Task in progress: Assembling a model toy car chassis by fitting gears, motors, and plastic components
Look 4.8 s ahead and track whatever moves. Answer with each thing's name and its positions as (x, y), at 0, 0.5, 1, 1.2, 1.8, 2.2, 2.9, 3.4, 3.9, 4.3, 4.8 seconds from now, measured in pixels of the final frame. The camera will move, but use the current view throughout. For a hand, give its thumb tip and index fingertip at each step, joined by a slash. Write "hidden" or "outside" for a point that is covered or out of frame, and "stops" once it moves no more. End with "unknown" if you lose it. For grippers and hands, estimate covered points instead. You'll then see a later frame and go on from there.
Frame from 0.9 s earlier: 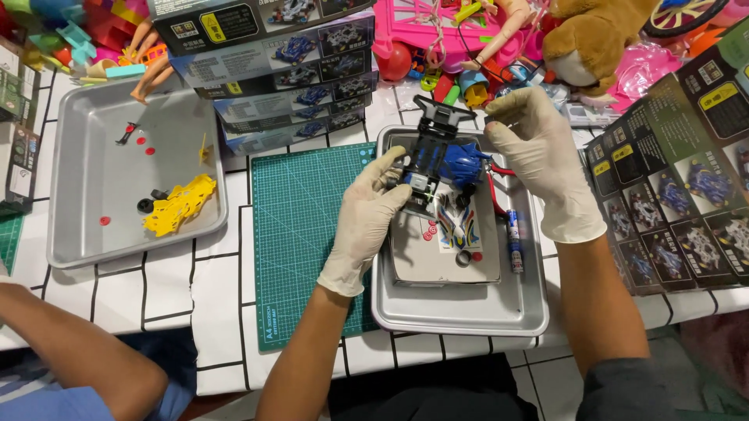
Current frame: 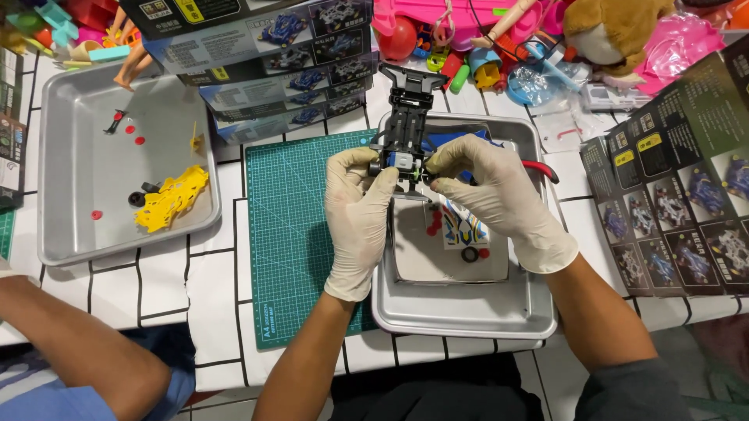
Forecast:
left hand: (398, 164)/(367, 154) (400, 167)/(371, 157) (400, 167)/(371, 157) (400, 167)/(372, 158) (400, 168)/(371, 159) (398, 169)/(371, 160) (397, 171)/(373, 159) (396, 166)/(369, 155) (394, 169)/(366, 165) (387, 170)/(364, 167) (398, 167)/(360, 137)

